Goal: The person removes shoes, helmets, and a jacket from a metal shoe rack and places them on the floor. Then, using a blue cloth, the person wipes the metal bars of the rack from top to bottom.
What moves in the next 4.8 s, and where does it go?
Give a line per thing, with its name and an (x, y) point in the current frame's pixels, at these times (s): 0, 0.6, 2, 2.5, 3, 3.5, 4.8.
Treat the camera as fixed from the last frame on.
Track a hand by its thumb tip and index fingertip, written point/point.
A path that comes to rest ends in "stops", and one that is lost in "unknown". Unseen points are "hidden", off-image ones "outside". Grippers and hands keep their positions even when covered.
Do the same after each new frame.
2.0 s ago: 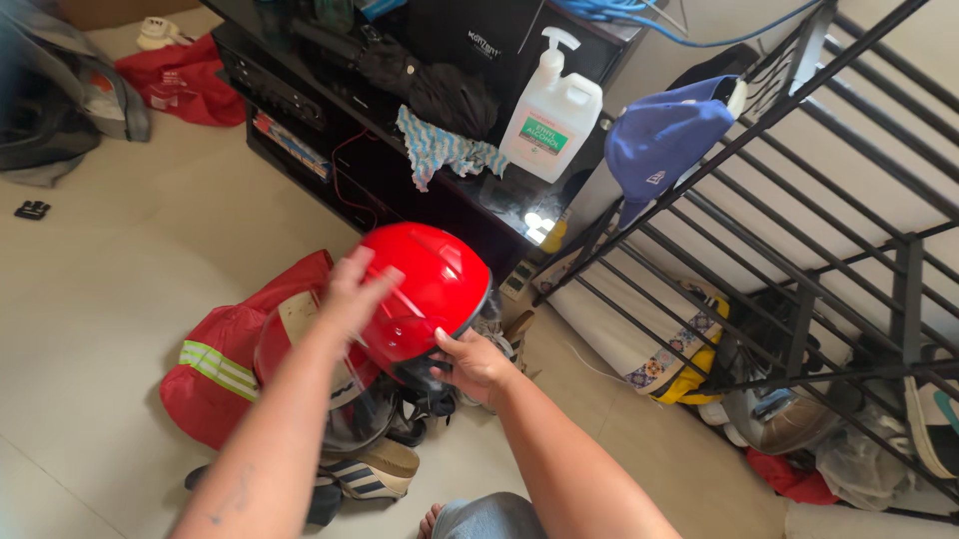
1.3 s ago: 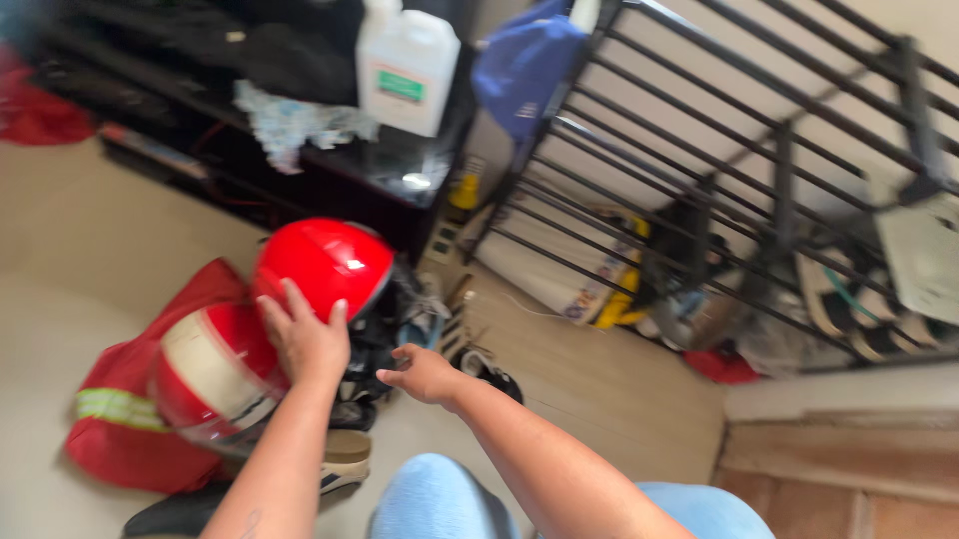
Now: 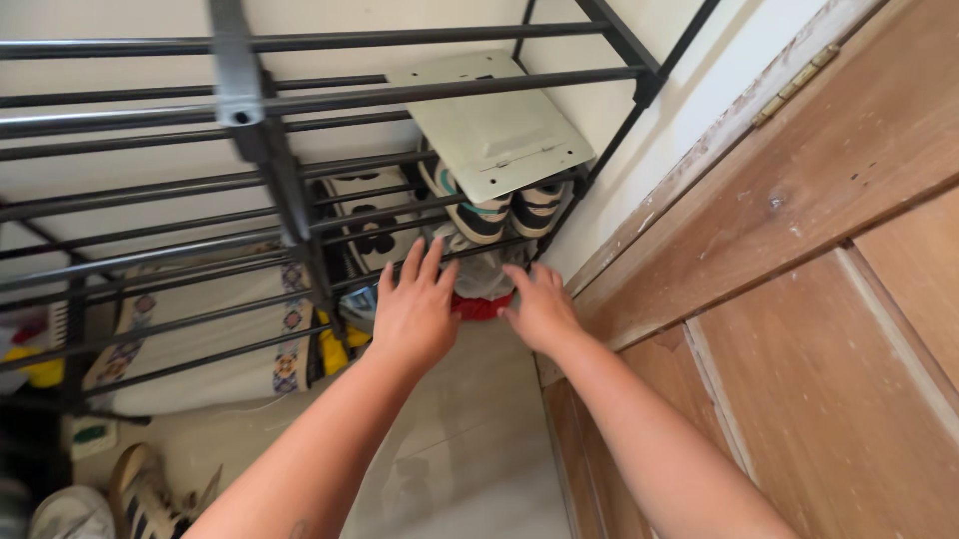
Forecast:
pair of black, white and teal sneakers: (494, 202) (513, 203) outside outside outside outside outside
tinted helmet visor: (360, 307) (360, 307) (360, 307) (360, 307) (360, 307) (360, 307) (430, 309)
left hand: (453, 320)/(455, 263) (456, 206)/(482, 165) outside outside (219, 511)/(161, 459) (253, 486)/(216, 435) (377, 375)/(379, 311)
right hand: (502, 314)/(507, 266) (511, 235)/(519, 185) outside outside outside/(211, 538) (352, 376)/(352, 324) (398, 341)/(398, 332)

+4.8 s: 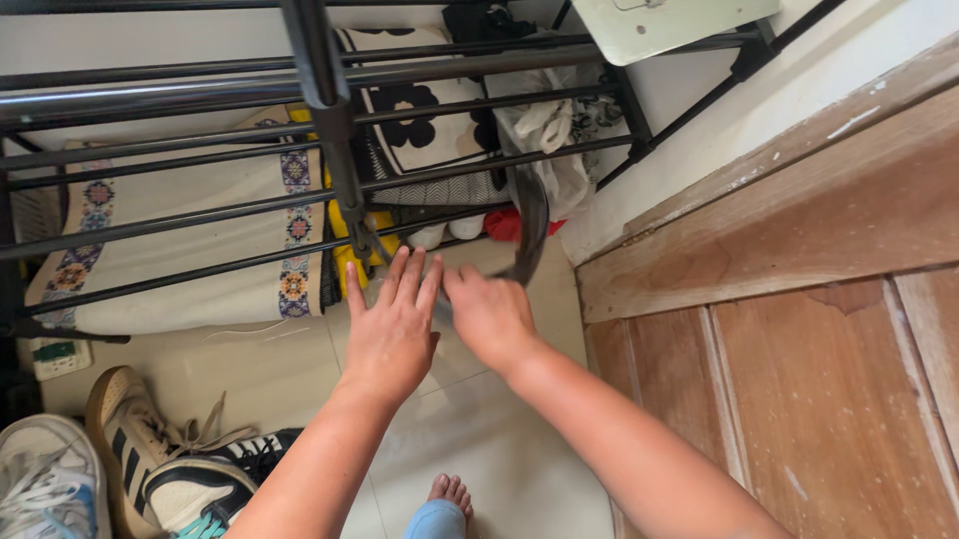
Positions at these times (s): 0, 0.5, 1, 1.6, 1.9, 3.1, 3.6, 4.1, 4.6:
tinted helmet visor: (506, 258) (484, 373) (462, 389) (423, 412) (353, 473) hidden outside outside outside
knotted translucent plastic bag: (551, 138) (551, 138) (559, 133) (560, 262) (556, 399) outside outside outside outside
left hand: (430, 335)/(437, 256) (462, 403)/(470, 378) (437, 439)/(441, 420) (393, 475)/(393, 448) outside/(308, 510) outside outside outside outside
right hand: (453, 295)/(453, 284) (526, 281)/(543, 285) (549, 186)/(553, 177) (590, 331)/(588, 313) (582, 367)/(576, 357) outside unknown

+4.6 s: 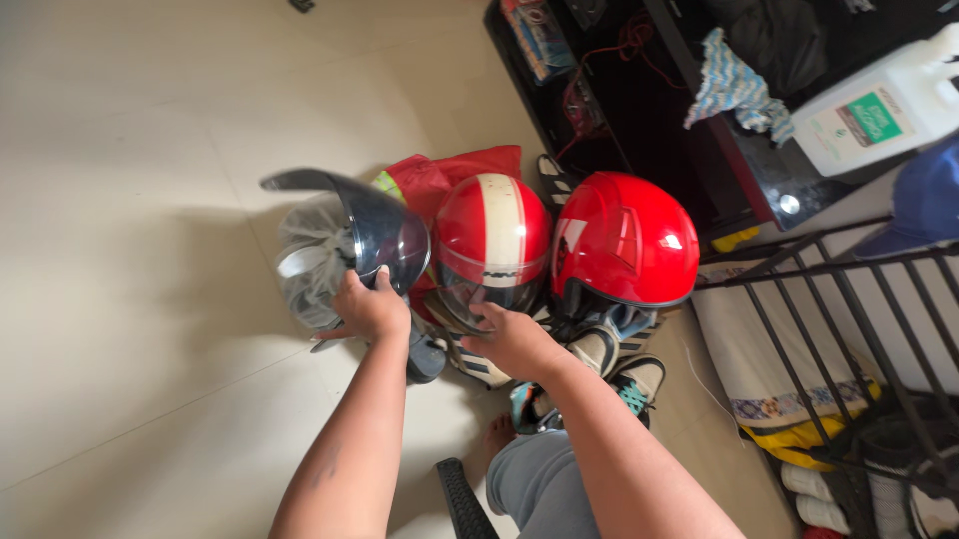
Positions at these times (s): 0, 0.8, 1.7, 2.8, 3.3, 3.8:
tinted helmet visor: (375, 240) (398, 256) hidden hidden hidden hidden
blue and white striped cloth: (734, 90) (734, 90) (734, 90) (709, 107) (810, 237) outside
left hand: (384, 273)/(364, 275) (447, 315)/(403, 287) (787, 455)/(773, 404) (685, 151)/(693, 122) (768, 224)/(761, 220) outside
right hand: (463, 345)/(476, 305) (515, 352)/(530, 299) (807, 525)/(819, 503) (831, 307)/(824, 290) (868, 323)/(859, 304) outside

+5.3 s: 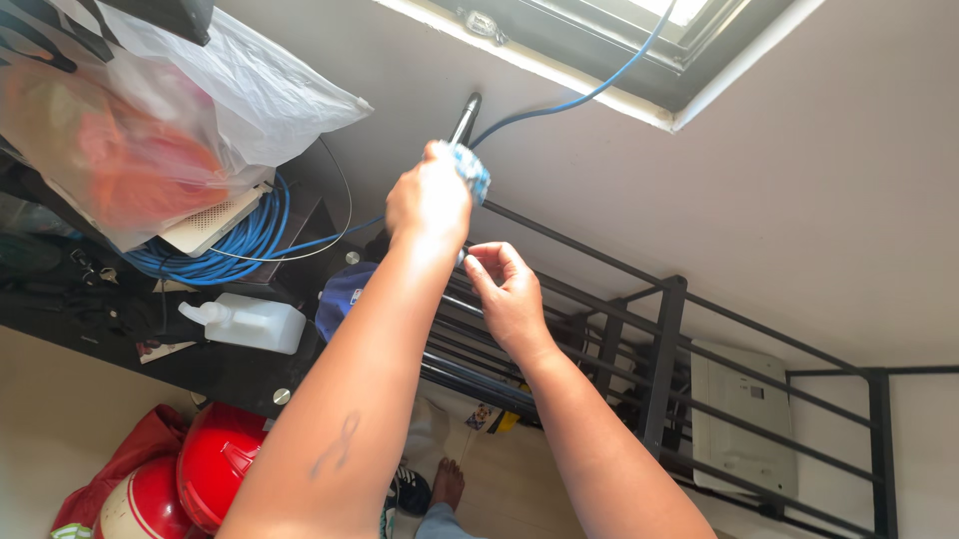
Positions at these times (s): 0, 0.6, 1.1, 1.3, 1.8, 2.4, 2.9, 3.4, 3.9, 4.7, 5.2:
blue and white striped cloth: (468, 172) (508, 125) (463, 232) (438, 284) (391, 306) (393, 343) (400, 364) (397, 290) (444, 213) (425, 237) (439, 222)
left hand: (444, 172)/(432, 165) (478, 125)/(466, 110) (454, 206)/(435, 197) (431, 248)/(429, 245) (372, 319)/(383, 306) (395, 340)/(383, 326) (425, 396)/(403, 359) (449, 306)/(413, 276) (489, 240)/(462, 204) (461, 259)/(420, 232) (430, 239)/(434, 204)
right hand: (466, 261)/(469, 257) (425, 318)/(427, 301) (392, 340)/(398, 329) (408, 347)/(399, 326) (410, 361)/(406, 346) (428, 367)/(431, 359) (446, 355)/(445, 350) (513, 327)/(515, 323) (506, 307)/(515, 292) stops

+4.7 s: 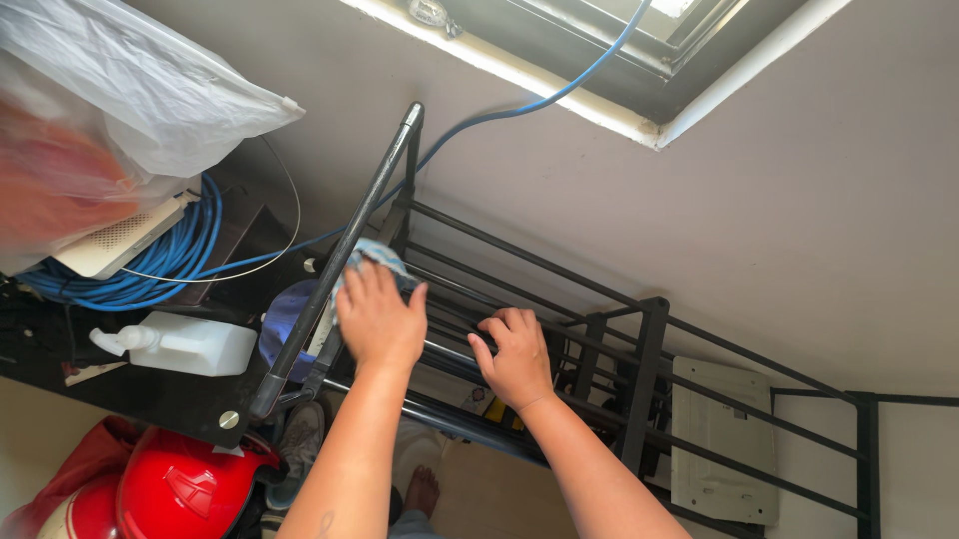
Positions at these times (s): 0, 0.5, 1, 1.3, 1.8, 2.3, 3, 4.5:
blue and white striped cloth: (375, 266) (391, 246) (424, 205) (423, 224) (429, 216) (475, 224) (620, 316) (393, 254)
left hand: (421, 285)/(372, 257) (384, 263)/(386, 224) (437, 226)/(440, 181) (405, 238)/(375, 197) (368, 262)/(349, 284) (371, 259)/(350, 283) (370, 254)/(347, 275) (350, 238)/(351, 259)
right hand: (472, 339)/(482, 329) (477, 332)/(485, 328) (481, 329)/(490, 325) (483, 320)/(485, 298) (397, 239)/(417, 202) (465, 231)/(470, 224) (616, 305)/(625, 294) (398, 260)/(403, 247)

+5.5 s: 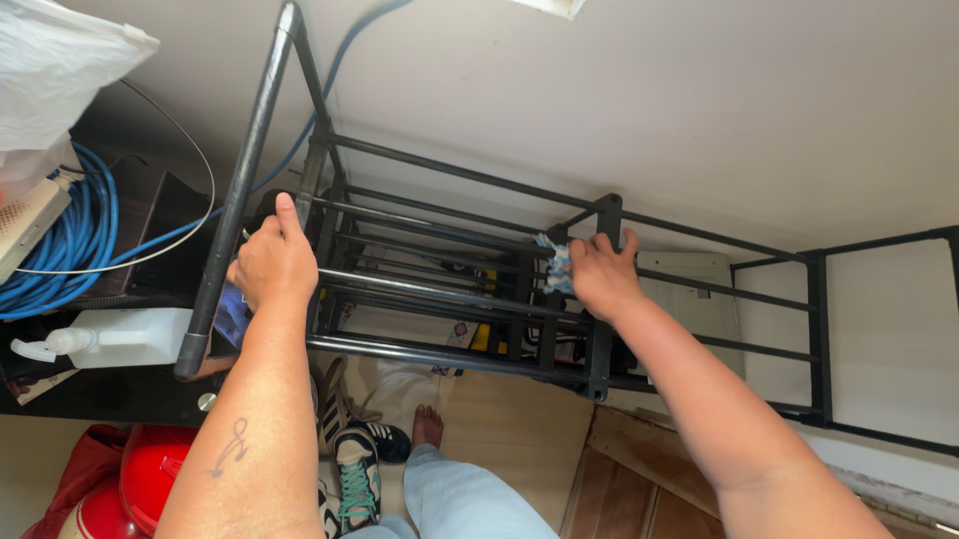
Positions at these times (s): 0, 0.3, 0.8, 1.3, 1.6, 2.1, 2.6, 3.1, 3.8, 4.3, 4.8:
blue and white striped cloth: (560, 266) (509, 251) (317, 205) (350, 264) (493, 288) (534, 293) (415, 291) (555, 323) (521, 383) (403, 415) (300, 411)
left hand: (282, 199)/(291, 225) (300, 200)/(293, 221) (266, 196)/(281, 219) (240, 201)/(267, 206) (279, 197)/(274, 206) (309, 339)/(308, 326) (228, 355)/(207, 305) (231, 330)/(223, 293) outside outside outside
right hand: (570, 267)/(578, 256) (517, 255)/(526, 246) (339, 249)/(314, 208) (356, 284)/(350, 271) (501, 300)/(501, 287) (536, 300)/(539, 291) (433, 293)/(411, 275) (572, 350)/(562, 322) (533, 376)/(529, 367) (408, 406)/(405, 396) (298, 403)/(299, 387)

